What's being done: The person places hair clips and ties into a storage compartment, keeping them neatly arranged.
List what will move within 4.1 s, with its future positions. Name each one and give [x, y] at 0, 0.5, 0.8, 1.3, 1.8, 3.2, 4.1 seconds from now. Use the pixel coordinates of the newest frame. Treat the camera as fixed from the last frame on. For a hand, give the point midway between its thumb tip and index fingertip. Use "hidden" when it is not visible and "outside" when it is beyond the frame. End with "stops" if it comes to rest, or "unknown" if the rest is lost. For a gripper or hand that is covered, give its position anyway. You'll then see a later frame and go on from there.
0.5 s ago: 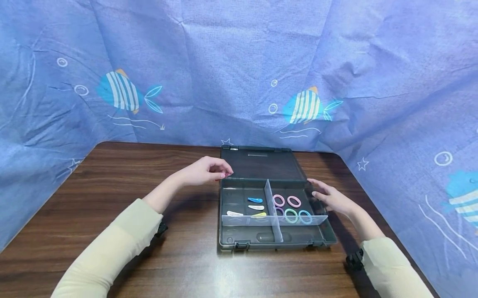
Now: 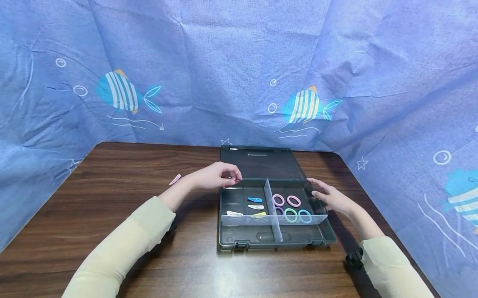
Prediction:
red hair clip: [235, 182] [240, 193] [236, 200] [234, 205] stops
left hand: [237, 182] [242, 194] [240, 202] [238, 207] [237, 208] [228, 184] [197, 170]

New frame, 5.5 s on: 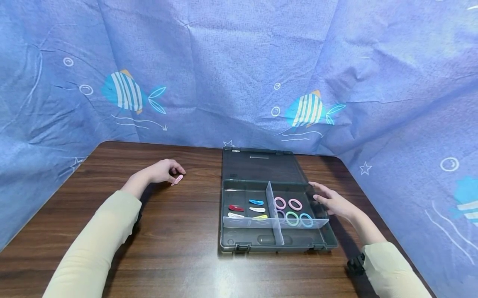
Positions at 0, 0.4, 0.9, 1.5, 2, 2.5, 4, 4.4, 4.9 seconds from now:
pink hair clip: [178, 180] [178, 180] [177, 182] [180, 183] [187, 181] [195, 177] [234, 188] [238, 195] [235, 199]
left hand: [179, 178] [178, 180] [179, 182] [182, 183] [190, 181] [198, 177] [240, 189] [243, 195] [239, 200]

